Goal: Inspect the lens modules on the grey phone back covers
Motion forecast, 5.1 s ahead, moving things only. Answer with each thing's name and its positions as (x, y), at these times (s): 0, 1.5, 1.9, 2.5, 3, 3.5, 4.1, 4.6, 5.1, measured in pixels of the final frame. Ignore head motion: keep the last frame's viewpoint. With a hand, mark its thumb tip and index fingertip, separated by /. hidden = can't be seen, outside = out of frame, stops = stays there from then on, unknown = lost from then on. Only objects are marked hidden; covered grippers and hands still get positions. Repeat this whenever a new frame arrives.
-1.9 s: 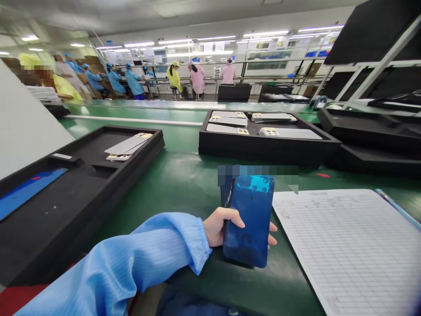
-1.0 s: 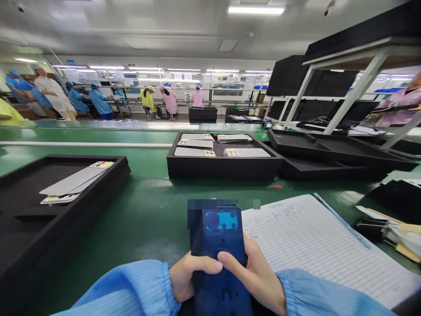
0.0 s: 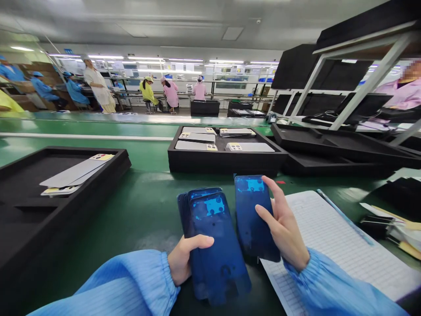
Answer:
stack of grey phone back covers with blue film: (216, 244) (213, 244) (219, 246) (215, 249) (222, 246) (218, 244) (224, 245) (223, 244) (226, 241)
left hand: (212, 240)/(219, 235) (214, 240)/(225, 233) (221, 249)/(225, 232) (212, 235)/(224, 234) (225, 247)/(226, 222) (211, 234)/(221, 233) (222, 240)/(223, 222) (212, 229)/(221, 227) (218, 236)/(228, 231)
right hand: (258, 202)/(260, 181) (259, 204)/(264, 183) (243, 227)/(227, 216) (262, 204)/(262, 189) (236, 232)/(232, 209) (258, 209)/(262, 206) (243, 223)/(241, 220) (232, 228)/(239, 220) (252, 208)/(259, 201)

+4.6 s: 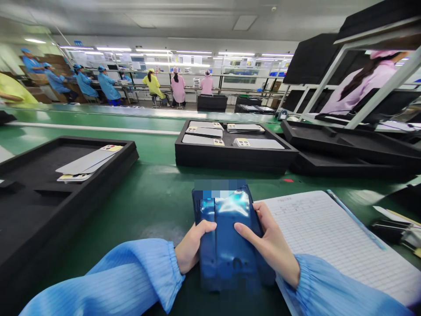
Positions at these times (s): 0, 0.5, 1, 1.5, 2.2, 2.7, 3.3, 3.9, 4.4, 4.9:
stack of grey phone back covers with blue film: (228, 237) (230, 235) (226, 249) (229, 245) (230, 241) (234, 234) (231, 238) (235, 233) (233, 235) (232, 240)
left hand: (217, 222)/(225, 222) (223, 229)/(233, 226) (226, 241)/(239, 241) (228, 235)/(228, 218) (223, 224)/(224, 215) (223, 226)/(224, 217) (228, 231)/(227, 216) (218, 220)/(219, 215) (227, 228)/(227, 216) (222, 220)/(227, 229)
right hand: (237, 222)/(245, 216) (258, 204)/(266, 197) (238, 228)/(240, 194) (241, 224)/(230, 215) (234, 225)/(233, 224) (258, 206)/(262, 185) (237, 227)/(232, 220) (256, 209)/(256, 202) (242, 218)/(240, 210) (233, 226)/(234, 211)

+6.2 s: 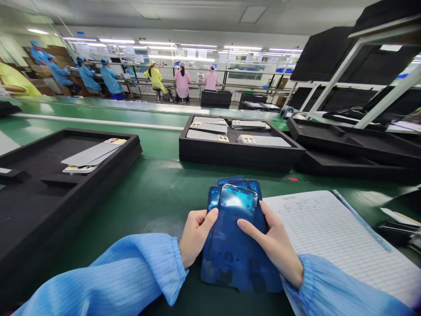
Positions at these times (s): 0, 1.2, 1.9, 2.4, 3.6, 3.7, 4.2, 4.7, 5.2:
stack of grey phone back covers with blue film: (236, 237) (239, 232) (237, 238) (236, 238) (239, 231) (241, 228) (261, 222) (250, 226) (246, 229)
left hand: (218, 208)/(211, 231) (206, 202)/(200, 223) (214, 209)/(214, 229) (214, 209)/(215, 226) (212, 206)/(218, 213) (211, 204)/(216, 199) (208, 200)/(209, 187) (231, 225)/(229, 214) (232, 223)/(228, 211)
right hand: (239, 217)/(240, 206) (252, 210)/(247, 198) (247, 222)/(241, 206) (247, 218)/(239, 203) (251, 210)/(249, 202) (253, 207)/(251, 201) (271, 200)/(269, 193) (258, 205)/(258, 199) (252, 208)/(258, 205)

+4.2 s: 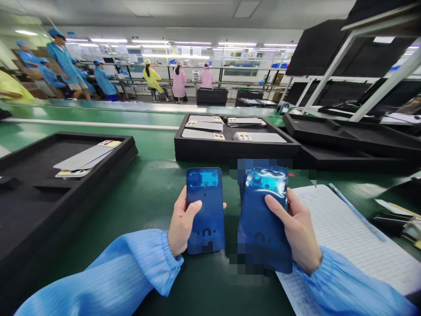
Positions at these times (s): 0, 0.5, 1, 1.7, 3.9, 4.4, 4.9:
stack of grey phone back covers with blue film: (257, 219) (246, 223) (242, 226) (239, 219) (255, 223) (250, 226) (245, 237)
left hand: (203, 199)/(205, 187) (227, 224)/(225, 213) (229, 221)/(224, 210) (219, 211)/(215, 204) unknown
right hand: (266, 196)/(265, 190) (253, 203)/(254, 196) (247, 206)/(254, 202) (260, 195)/(261, 194) (257, 200)/(258, 187) (251, 205)/(251, 191) (250, 207)/(243, 205)

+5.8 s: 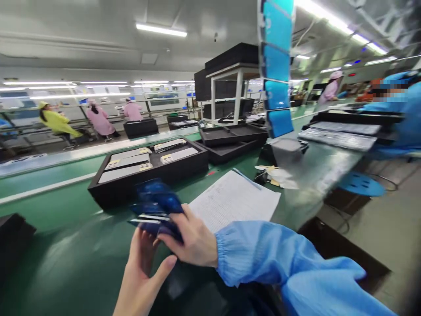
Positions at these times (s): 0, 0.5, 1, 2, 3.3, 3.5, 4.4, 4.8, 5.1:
stack of grey phone back covers with blue film: (158, 213) (118, 238) (144, 252) (160, 225) (166, 226) (166, 227) (165, 227) stops
left hand: (173, 251)/(150, 222) (149, 236)/(104, 207) (171, 268)/(132, 218) (180, 252)/(149, 199) (148, 229)/(161, 203) (148, 229)/(161, 202) (153, 231)/(160, 202) (154, 232)/(159, 204) (149, 232)/(156, 218)
right hand: (162, 241)/(160, 219) (148, 304)/(137, 270) outside/(134, 260) unknown

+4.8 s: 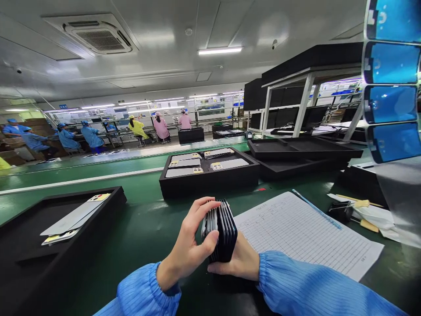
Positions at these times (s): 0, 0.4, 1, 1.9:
stack of grey phone back covers with blue film: (220, 231) (217, 230) (203, 257) (211, 267)
left hand: (216, 231)/(221, 207) (210, 230)/(217, 219) (201, 209)/(205, 210) unknown
right hand: (210, 270)/(208, 223) (209, 269)/(208, 222) (211, 272)/(211, 225) (222, 261)/(211, 227)

